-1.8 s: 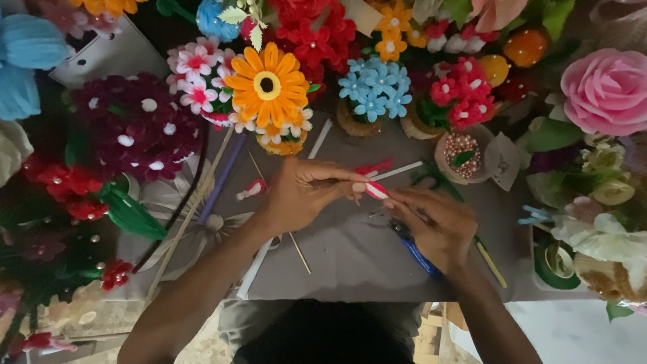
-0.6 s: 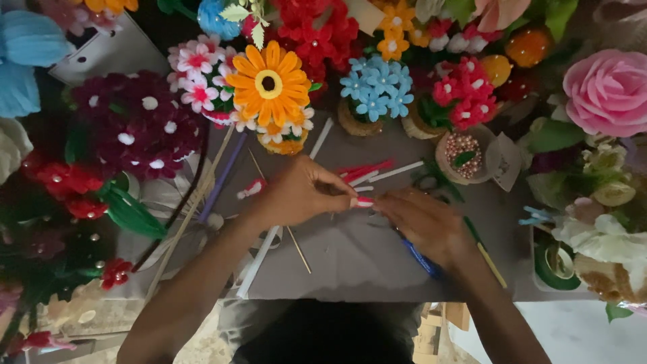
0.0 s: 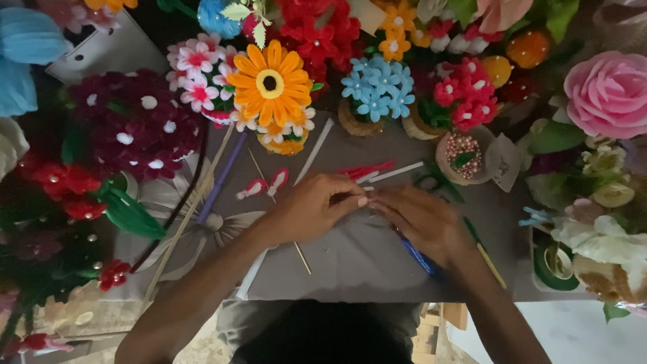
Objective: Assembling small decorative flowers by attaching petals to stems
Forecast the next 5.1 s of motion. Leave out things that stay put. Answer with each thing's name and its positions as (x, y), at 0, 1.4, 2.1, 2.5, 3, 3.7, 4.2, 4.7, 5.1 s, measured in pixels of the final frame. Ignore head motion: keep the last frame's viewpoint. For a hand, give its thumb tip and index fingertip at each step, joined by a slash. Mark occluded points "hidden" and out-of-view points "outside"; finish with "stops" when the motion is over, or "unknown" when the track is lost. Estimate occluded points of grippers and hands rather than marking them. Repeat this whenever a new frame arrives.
red and white pipe-cleaner petal: (364, 200) (368, 187) (361, 184) (359, 182) (364, 181) (359, 182) (364, 178) stops
left hand: (366, 196)/(368, 206) (365, 189)/(367, 193) (364, 185)/(364, 189) (361, 180)/(359, 187) (361, 178)/(361, 190) (361, 180)/(358, 183) (361, 176)/(362, 184) (361, 177)/(363, 188) (356, 183)/(365, 189)
right hand: (382, 208)/(373, 191) (383, 180)/(382, 170) (376, 189)/(377, 175) (370, 184)/(373, 176) (376, 178)/(375, 172) (369, 185)/(374, 178) (364, 177)/(373, 172) (380, 183)/(376, 177) (373, 183)/(377, 177)

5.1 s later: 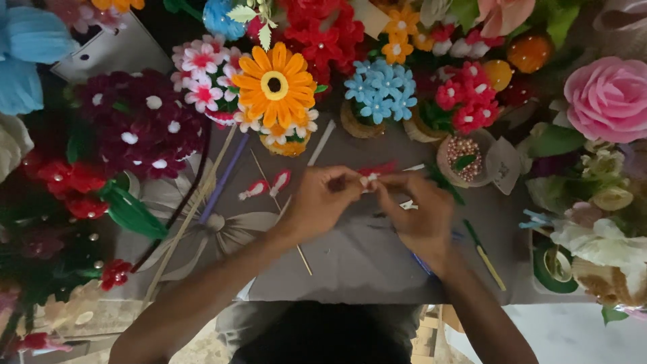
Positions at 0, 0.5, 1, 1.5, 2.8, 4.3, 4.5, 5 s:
red and white pipe-cleaner petal: (368, 182) (368, 181) (370, 177) (379, 186) (369, 213) (368, 207) (366, 211) (362, 213)
left hand: (357, 185)/(366, 191) (363, 182)/(369, 192) (364, 177)/(366, 185) (375, 189)/(375, 194) (379, 215)/(370, 219) (370, 209)/(369, 216) stops
right hand: (375, 184)/(378, 179) (376, 178)/(379, 178) (372, 185)/(376, 184) (379, 194)/(386, 192) (390, 199)/(382, 208) (377, 218)/(367, 206) (379, 226)/(371, 214) (387, 231)/(379, 216)

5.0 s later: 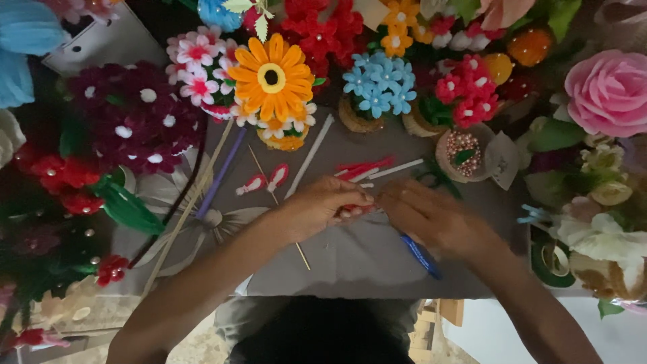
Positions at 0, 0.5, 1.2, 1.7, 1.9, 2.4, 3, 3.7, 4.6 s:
red and white pipe-cleaner petal: (360, 207) (370, 197) (369, 197) (368, 201) (367, 205) (368, 202) (371, 200) (375, 190) (368, 208)
right hand: (386, 226)/(377, 210) (385, 206)/(376, 190) (380, 209)/(392, 214) (377, 218)/(391, 212) (385, 224)/(386, 209) (376, 215)/(383, 211) (384, 205)/(384, 198) (389, 211)/(373, 189) (384, 199)/(385, 198)

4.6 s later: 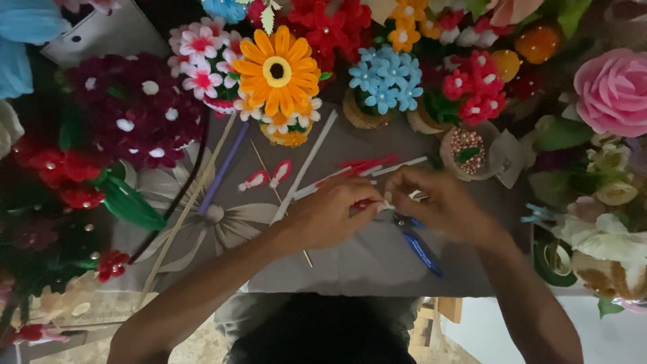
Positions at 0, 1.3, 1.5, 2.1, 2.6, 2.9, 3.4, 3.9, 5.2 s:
red and white pipe-cleaner petal: (372, 205) (377, 178) (379, 177) (381, 178) (383, 185) (383, 189) (376, 190) (375, 186) (383, 182)
left hand: (377, 205)/(376, 209) (375, 174)/(380, 175) (377, 181)/(380, 177) (379, 180)/(379, 185) (382, 186)/(381, 189) (381, 191)/(380, 197) (381, 190)/(385, 192) (377, 187)/(380, 191) (380, 182)/(381, 187)
right hand: (388, 197)/(389, 196) (392, 176)/(390, 176) (389, 175)/(388, 177) (386, 183)/(384, 172) (389, 189)/(388, 180) (389, 190)/(390, 183) (386, 187)/(388, 187) (391, 181)/(387, 182) (392, 179)/(388, 183)

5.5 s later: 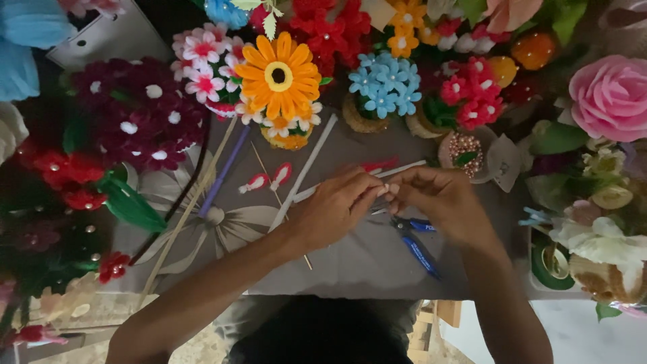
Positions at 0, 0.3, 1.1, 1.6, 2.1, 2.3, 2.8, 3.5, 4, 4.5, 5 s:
red and white pipe-cleaner petal: (384, 188) (379, 189) (373, 175) (380, 174) (384, 177) (386, 178) (384, 172) (383, 178) (384, 176) (384, 173) (391, 181)
left hand: (380, 190)/(380, 193) (378, 193)/(381, 196) (380, 180)/(377, 182) (377, 177)/(377, 175) (379, 174)/(379, 177) (377, 179)/(381, 177) (376, 171)/(377, 175) (379, 179)/(379, 184) (377, 174)/(381, 179) (381, 180)/(377, 177) (382, 180)/(385, 182)
right hand: (393, 188)/(388, 188) (390, 197)/(385, 189) (389, 183)/(388, 184) (393, 183)/(390, 182) (394, 181)/(392, 182) (400, 179)/(394, 181) (393, 182)/(392, 168) (389, 186)/(395, 182) (391, 188)/(396, 183) (383, 184)/(385, 180) (400, 183)/(397, 184)

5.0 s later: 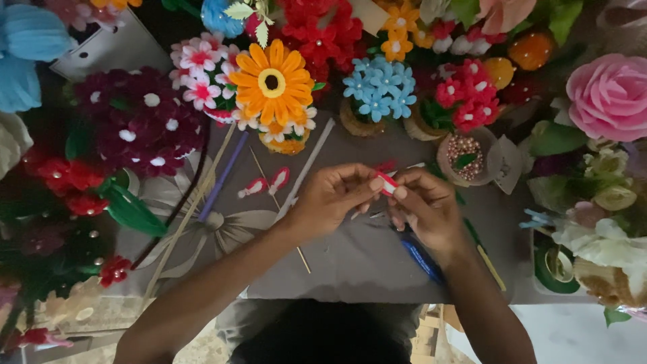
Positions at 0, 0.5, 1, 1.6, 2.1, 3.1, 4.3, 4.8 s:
left hand: (378, 184)/(381, 185) (379, 181)/(383, 192) (377, 191)/(379, 189) (381, 190)/(380, 191) (383, 190)/(382, 193) (389, 199)/(386, 201) (388, 211)/(383, 195) (385, 199)/(385, 195)
right hand: (397, 187)/(395, 188) (397, 190)/(393, 192) (390, 191)/(387, 196) (383, 197)/(384, 199) (380, 197)/(380, 198) (384, 194)/(386, 198) (395, 189)/(394, 185) (394, 179)/(390, 184)

